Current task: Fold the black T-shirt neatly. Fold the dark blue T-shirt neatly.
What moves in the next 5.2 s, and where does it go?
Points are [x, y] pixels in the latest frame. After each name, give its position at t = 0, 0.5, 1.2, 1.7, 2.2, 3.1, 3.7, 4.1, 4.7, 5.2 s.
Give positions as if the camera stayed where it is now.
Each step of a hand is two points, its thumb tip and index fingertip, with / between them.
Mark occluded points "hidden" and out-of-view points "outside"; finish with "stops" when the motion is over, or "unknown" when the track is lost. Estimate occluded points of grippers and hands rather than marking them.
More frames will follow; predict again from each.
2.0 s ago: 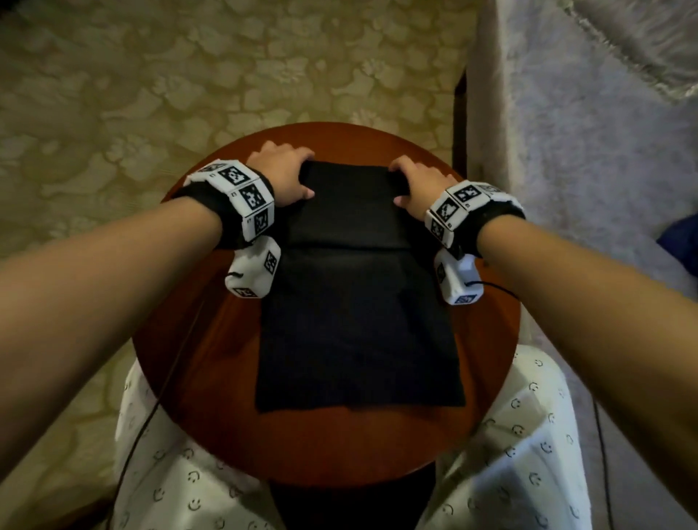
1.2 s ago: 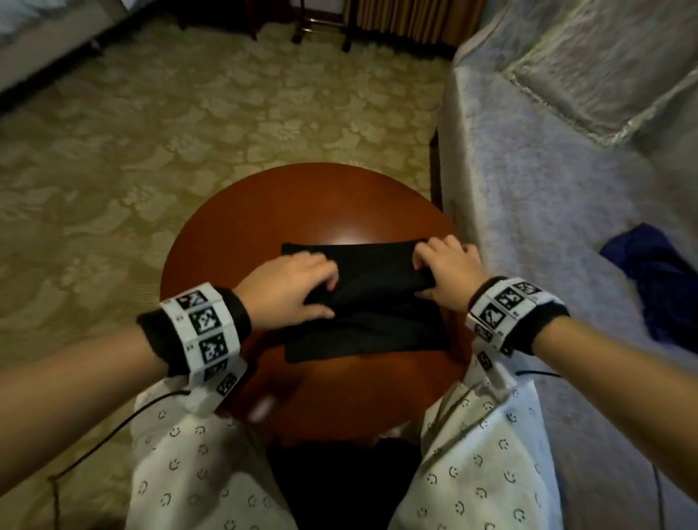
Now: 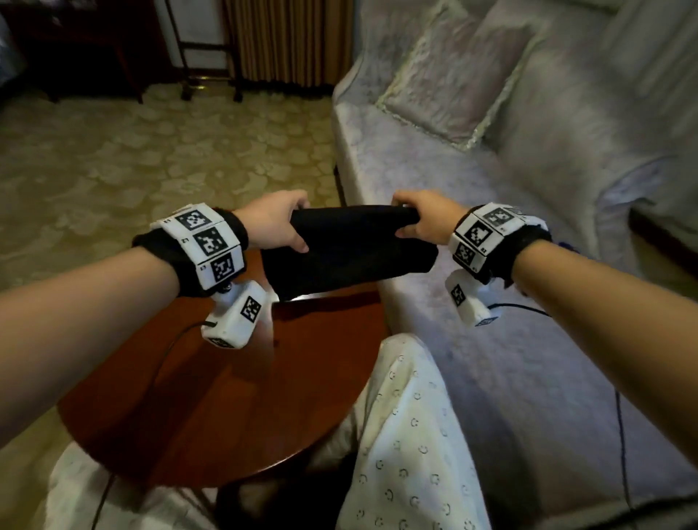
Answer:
black T-shirt: [349, 248] [683, 329] outside outside outside outside outside outside outside hidden
dark blue printed T-shirt: [515, 246] [515, 246] [515, 246] [515, 246] [515, 246] [515, 246] [515, 246] [526, 253] [450, 232] [307, 221]
left hand: [308, 250]/[306, 220] [687, 330]/[690, 298] outside outside outside [524, 311]/[509, 317] [487, 291]/[483, 298] [483, 284]/[476, 287] [481, 190]/[480, 198] [245, 70]/[258, 67]
right hand: [395, 231]/[396, 216] outside outside outside outside [578, 317]/[592, 312] [508, 300]/[520, 292] [506, 305]/[517, 303] [532, 106]/[525, 93] [202, 108]/[238, 109]

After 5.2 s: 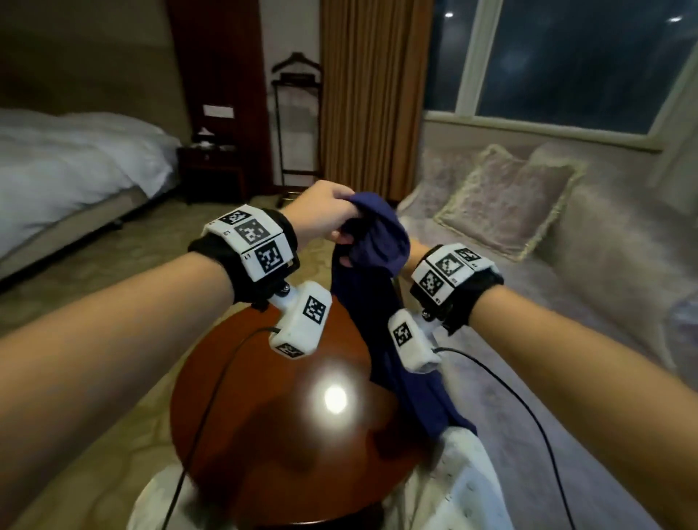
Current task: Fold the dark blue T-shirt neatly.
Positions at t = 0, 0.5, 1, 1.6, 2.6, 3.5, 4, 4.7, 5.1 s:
dark blue printed T-shirt: [376, 306] [272, 280] [225, 302] [278, 265] [322, 293] [307, 240] [315, 385] [319, 413] [322, 416]
left hand: [360, 213]/[369, 213] [238, 189]/[249, 181] [238, 183]/[256, 180] [198, 217]/[203, 216] [305, 249]/[311, 227] outside [306, 291]/[285, 253] [332, 352]/[319, 318] [339, 356]/[324, 321]
right hand: [335, 232]/[348, 230] [244, 129]/[266, 138] [252, 217]/[231, 198] [364, 145]/[350, 136] [325, 133]/[310, 127] outside [372, 270]/[391, 261] [392, 324]/[410, 336] [405, 331]/[419, 340]

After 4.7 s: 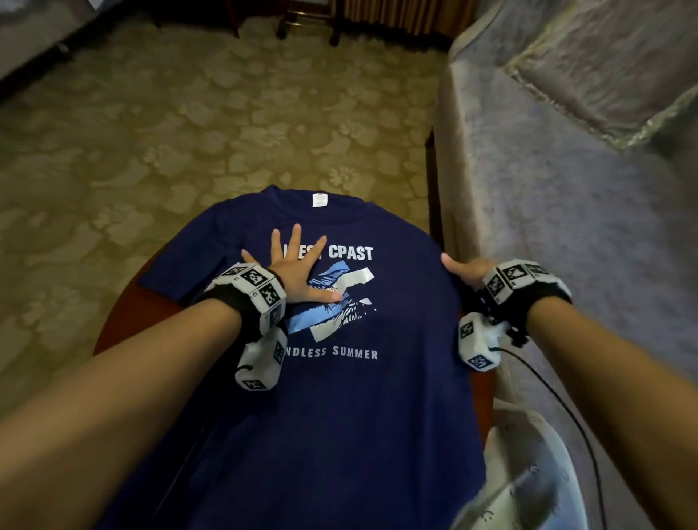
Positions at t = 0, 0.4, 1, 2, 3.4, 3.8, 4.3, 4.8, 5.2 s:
dark blue printed T-shirt: [322, 366] [327, 369] [303, 388] [270, 392] [273, 371] [273, 349] [279, 357] [316, 357] [331, 350]
left hand: [343, 300]/[324, 238] [353, 307]/[333, 244] [230, 284]/[231, 247] [164, 290]/[168, 265] [133, 270]/[125, 259] [131, 245]/[124, 231] [206, 261]/[218, 240] [283, 330]/[284, 264] [284, 364]/[303, 296]
right hand: [437, 254]/[458, 267] [454, 263]/[469, 274] [342, 172]/[346, 177] [248, 226]/[248, 235] [300, 232]/[304, 212] [337, 166]/[354, 173] [295, 244]/[310, 242] [341, 303]/[330, 245] [397, 366]/[410, 326]

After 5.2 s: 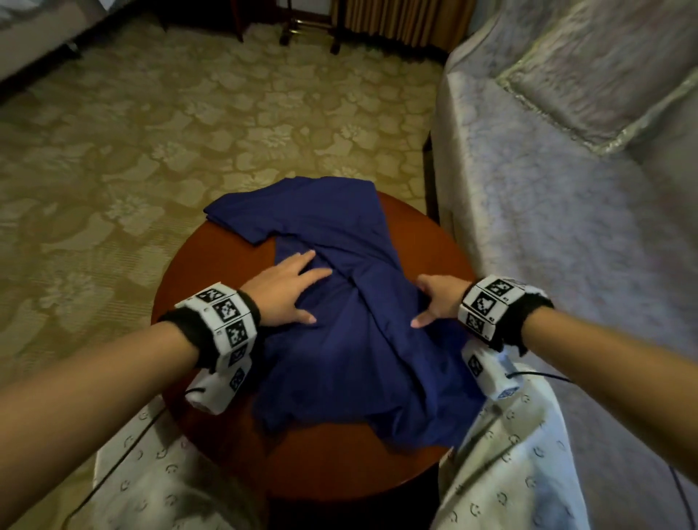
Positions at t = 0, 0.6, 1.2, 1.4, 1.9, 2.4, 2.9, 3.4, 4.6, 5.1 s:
dark blue printed T-shirt: [354, 311] [346, 332] [360, 338] [361, 343] [360, 361] [371, 369] [327, 372] [321, 357] [315, 339] [317, 359]
left hand: [318, 319]/[332, 264] [289, 378]/[277, 377] [319, 403]/[312, 389] [300, 404]/[315, 397] [271, 469]/[265, 439] [395, 499]/[403, 459] [291, 368]/[274, 381] [276, 436]/[257, 409] [274, 273]/[259, 246] [296, 400]/[306, 340]
right hand: [411, 326]/[420, 295] [412, 344]/[416, 326] [463, 342]/[473, 330] [462, 329]/[465, 328] [517, 326]/[549, 326] [486, 332]/[523, 338] [319, 344]/[325, 359] [357, 344]/[370, 341] [330, 323]/[341, 270] [343, 512]/[343, 448]

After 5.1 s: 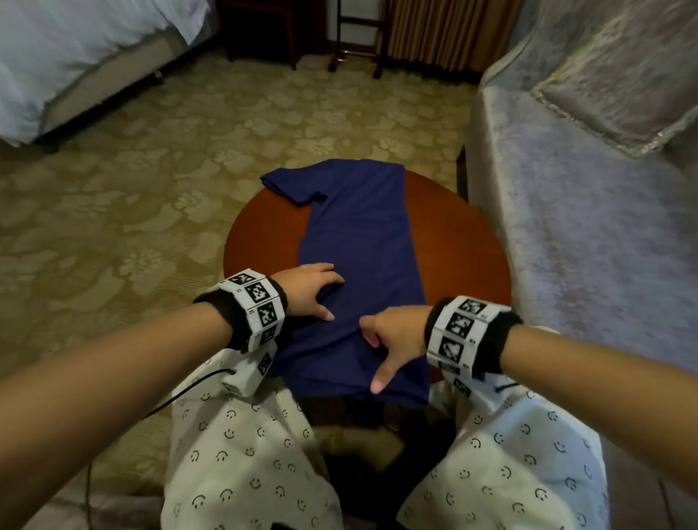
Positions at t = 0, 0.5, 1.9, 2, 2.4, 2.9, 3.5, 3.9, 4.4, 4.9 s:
dark blue printed T-shirt: [354, 279] [363, 281] [375, 303] [375, 310] [377, 301] [383, 302] [385, 308] [383, 300] [384, 261] [389, 311]
left hand: [335, 315]/[345, 274] [336, 315]/[343, 273] [307, 237]/[281, 218] [300, 243]/[271, 220] [304, 237]/[301, 237] [392, 211]/[375, 228] [353, 211]/[325, 192] [346, 200]/[337, 192] [347, 150]/[345, 144] [343, 241]/[339, 239]
right hand: [370, 388]/[373, 347] [420, 367]/[408, 355] [369, 264]/[373, 228] [361, 261]/[367, 221] [360, 256]/[376, 213] [384, 236]/[384, 209] [415, 205]/[436, 191] [419, 199]/[429, 191] [429, 155]/[429, 148] [450, 243]/[435, 234]

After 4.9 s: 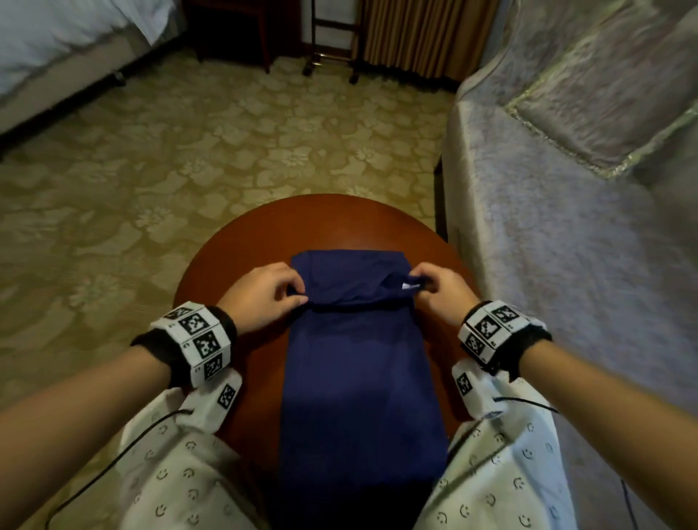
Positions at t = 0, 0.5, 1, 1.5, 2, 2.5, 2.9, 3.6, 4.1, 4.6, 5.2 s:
dark blue printed T-shirt: [358, 377] [358, 375] [356, 345] [356, 334] [357, 341] [350, 322] [359, 289] [362, 306] [356, 260] [353, 303] [348, 302]
left hand: [306, 299]/[302, 296] [323, 257]/[316, 238] [325, 233]/[319, 222] [312, 251]/[313, 226] [323, 242]/[318, 239] [321, 233]/[319, 221] [323, 235]/[320, 219] [336, 274]/[332, 243] [328, 234]/[326, 211] [337, 320]/[306, 299] [344, 277]/[343, 260]
right hand: [424, 292]/[408, 287] [385, 253]/[379, 244] [381, 219]/[383, 212] [393, 240]/[395, 234] [382, 253]/[388, 253] [385, 233]/[382, 220] [394, 228]/[396, 218] [394, 256]/[389, 239] [399, 234]/[403, 222] [372, 311]/[398, 308] [356, 285]/[359, 264]

